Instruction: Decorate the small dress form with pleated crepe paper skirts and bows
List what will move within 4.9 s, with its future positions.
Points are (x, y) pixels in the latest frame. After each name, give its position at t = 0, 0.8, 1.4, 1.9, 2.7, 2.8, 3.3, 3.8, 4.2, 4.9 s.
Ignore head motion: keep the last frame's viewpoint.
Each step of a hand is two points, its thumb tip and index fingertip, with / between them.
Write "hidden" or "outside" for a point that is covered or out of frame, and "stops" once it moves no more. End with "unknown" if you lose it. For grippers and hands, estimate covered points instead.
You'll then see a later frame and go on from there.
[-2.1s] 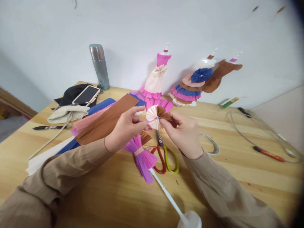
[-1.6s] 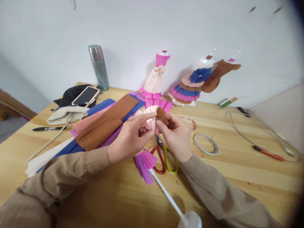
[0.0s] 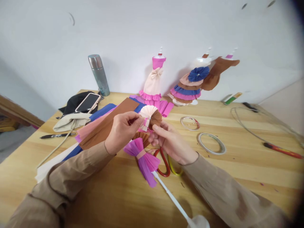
cream and brown pleated paper bow: (150, 118) (147, 121) (149, 126) (151, 128) (149, 127) (148, 125) (147, 120) (152, 129) (150, 137) (157, 127)
thin pink paper strip: (147, 124) (149, 127) (150, 127) (151, 129) (151, 127) (152, 128) (151, 128) (150, 131) (152, 136) (146, 140)
left hand: (143, 119)/(143, 124) (141, 121)/(140, 130) (144, 125)/(142, 132) (151, 134)/(150, 131) (142, 130)/(145, 133) (141, 128)/(144, 131) (139, 124)/(143, 127) (142, 131)/(147, 136) (147, 133)/(151, 138) (145, 127)/(148, 130)
right hand: (151, 126)/(151, 125) (154, 130)/(154, 135) (157, 127)/(156, 132) (153, 128)/(155, 132) (158, 126)/(160, 130) (158, 127)/(162, 132) (156, 133)/(157, 136) (154, 132)/(157, 140) (158, 133)/(153, 137) (159, 132)/(164, 134)

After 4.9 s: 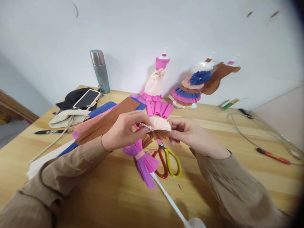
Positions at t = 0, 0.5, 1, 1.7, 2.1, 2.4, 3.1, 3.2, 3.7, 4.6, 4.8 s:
cream and brown pleated paper bow: (159, 128) (148, 121) (156, 126) (157, 128) (157, 124) (158, 124) (154, 129) (154, 130) (158, 130) (158, 129) (155, 131)
left hand: (147, 128)/(150, 131) (141, 123)/(143, 123) (148, 124)/(153, 123) (162, 126)/(157, 128) (157, 127)/(153, 128) (156, 124)/(156, 123) (157, 131)/(159, 128) (158, 130)/(158, 129) (159, 133)/(155, 130) (160, 124)/(155, 121) (159, 131)/(153, 129)
right hand: (161, 133)/(165, 135) (162, 140)/(158, 141) (154, 132)/(150, 123) (157, 130)/(160, 130) (158, 127)/(160, 127) (158, 127)/(161, 127) (160, 127)/(156, 127) (160, 127)/(156, 125) (158, 129)/(156, 127) (158, 133)/(157, 130) (155, 135)/(152, 127)

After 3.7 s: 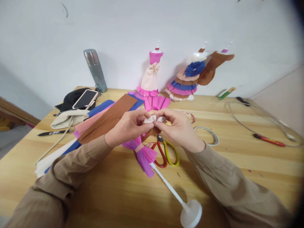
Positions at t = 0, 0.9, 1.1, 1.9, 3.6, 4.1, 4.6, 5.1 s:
cream and brown pleated paper bow: (154, 122) (153, 122) (151, 124) (170, 104) (165, 120) stops
brown crepe paper sheet: (106, 119) (106, 119) (106, 119) (106, 119) hidden (118, 113) (118, 113) (116, 120)
long blue crepe paper sheet: (72, 147) (72, 147) (72, 147) (72, 147) (72, 147) (72, 147) (132, 110) (129, 122)
left hand: (155, 125)/(151, 123) (154, 116)/(151, 114) (155, 123)/(149, 122) (146, 113)/(144, 109) unknown
right hand: (153, 122)/(152, 120) (154, 126)/(153, 123) (151, 128)/(148, 120) (172, 108)/(168, 97) (174, 158)/(176, 163) (175, 149)/(182, 152) (172, 152)/(181, 148) (171, 151)/(180, 147)

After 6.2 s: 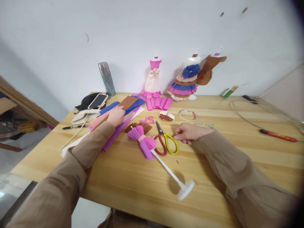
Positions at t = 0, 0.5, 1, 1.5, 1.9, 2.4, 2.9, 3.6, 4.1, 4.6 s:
brown crepe paper sheet: (124, 105) (116, 108) stops
long blue crepe paper sheet: (134, 107) (134, 107) (134, 107) (134, 107) (134, 107) (134, 107) (74, 149) (80, 144) (80, 149) (80, 149)
left hand: (124, 115)/(125, 117) (129, 116)/(129, 117) (125, 116)/(125, 119) (125, 115)/(126, 116) (122, 113)/(122, 112) (132, 108)/(132, 109) (142, 107)/(143, 108) (142, 106)/(141, 107) (111, 101)/(112, 101) (113, 105)/(112, 103)
right hand: (170, 141)/(180, 139) (159, 161)/(166, 162) (165, 154)/(169, 160) (162, 160)/(165, 163) (162, 160)/(166, 162) (168, 146)/(177, 152) (174, 137)/(184, 143) (172, 137)/(180, 142) stops

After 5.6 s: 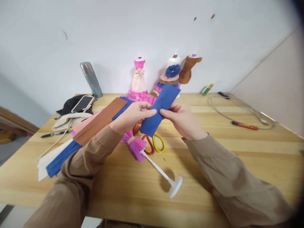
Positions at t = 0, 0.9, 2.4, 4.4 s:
short blue crepe paper sheet: (160, 110) (157, 112) (112, 97) (93, 82)
peach crepe paper sheet: (84, 124) (84, 124) (111, 112) (101, 111)
left hand: (160, 113)/(154, 113) (158, 112)/(157, 119) (110, 105)/(110, 107) (95, 98)/(96, 100)
right hand: (158, 111)/(156, 108) (157, 111)/(161, 115) (160, 112)/(159, 106) unknown

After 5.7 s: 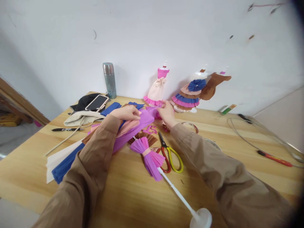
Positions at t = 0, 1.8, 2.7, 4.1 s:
peach crepe paper sheet: (127, 127) (132, 99) (192, 104) (182, 118)
purple crepe paper sheet: hidden (132, 130) (139, 125) (140, 121)
left hand: (138, 119)/(137, 119) (131, 91)/(131, 96) (139, 120)/(138, 116) (162, 106)/(163, 103)

